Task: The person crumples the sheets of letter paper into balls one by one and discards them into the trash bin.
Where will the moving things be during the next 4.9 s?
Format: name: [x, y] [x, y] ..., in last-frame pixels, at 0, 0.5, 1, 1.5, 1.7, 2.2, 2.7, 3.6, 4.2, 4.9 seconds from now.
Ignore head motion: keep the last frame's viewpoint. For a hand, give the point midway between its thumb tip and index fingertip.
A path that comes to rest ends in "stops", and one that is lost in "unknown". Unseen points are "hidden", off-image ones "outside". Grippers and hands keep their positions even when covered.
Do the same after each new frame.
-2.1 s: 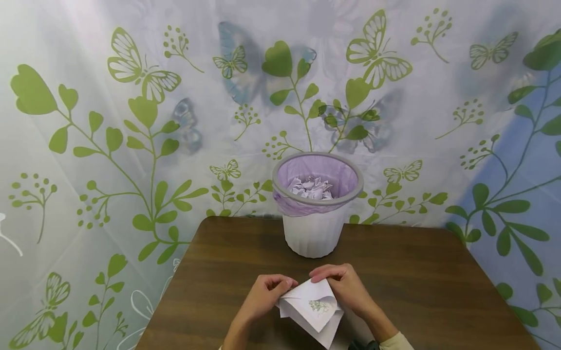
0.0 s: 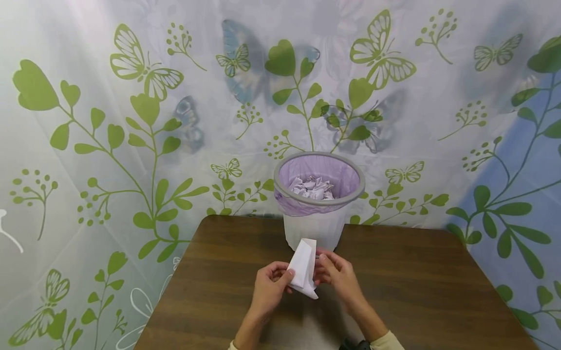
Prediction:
white sheet of letter paper: [303, 268] [305, 272] [307, 287] [309, 282] [300, 265] [305, 268] [305, 271] [309, 279] [313, 281] [311, 277]
left hand: [300, 274] [301, 274] [302, 276] [305, 276] [296, 264] [300, 268] [300, 270] [307, 276] [312, 282] [308, 281]
right hand: [320, 257] [313, 267] [312, 275] [315, 265] [316, 261] [313, 268] [312, 267] [314, 273] [316, 271] [316, 267]

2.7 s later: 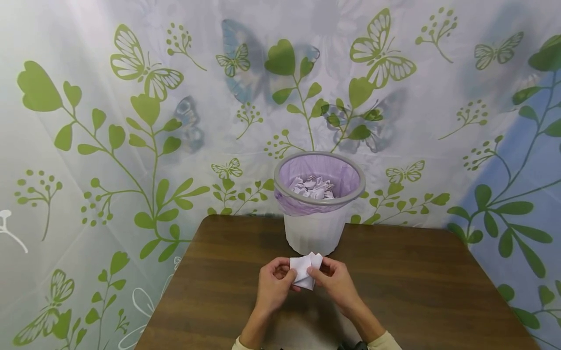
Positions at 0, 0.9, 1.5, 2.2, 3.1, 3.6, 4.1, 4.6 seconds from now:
white sheet of letter paper: [305, 270] [310, 278] [314, 281] [311, 277] [314, 275] [314, 278] [310, 283] [309, 287]
left hand: [300, 270] [307, 275] [312, 281] [308, 280] [312, 275] [313, 277] [310, 279] [313, 284]
right hand: [312, 267] [314, 272] [316, 270] [316, 267] [318, 274] [317, 273] [314, 276] [313, 280]

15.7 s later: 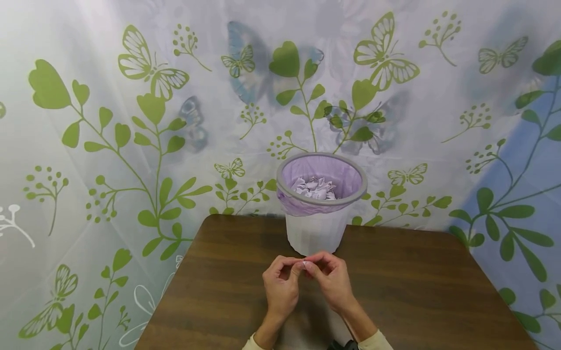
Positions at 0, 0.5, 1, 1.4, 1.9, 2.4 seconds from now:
white sheet of letter paper: [304, 263] [306, 264] [308, 267] [311, 259] [315, 239] [316, 216]
left hand: [307, 264] [305, 264] [308, 267] [311, 259] [314, 241] [316, 221]
right hand: [310, 265] [308, 267] [312, 269] [316, 261] [319, 243] [322, 221]

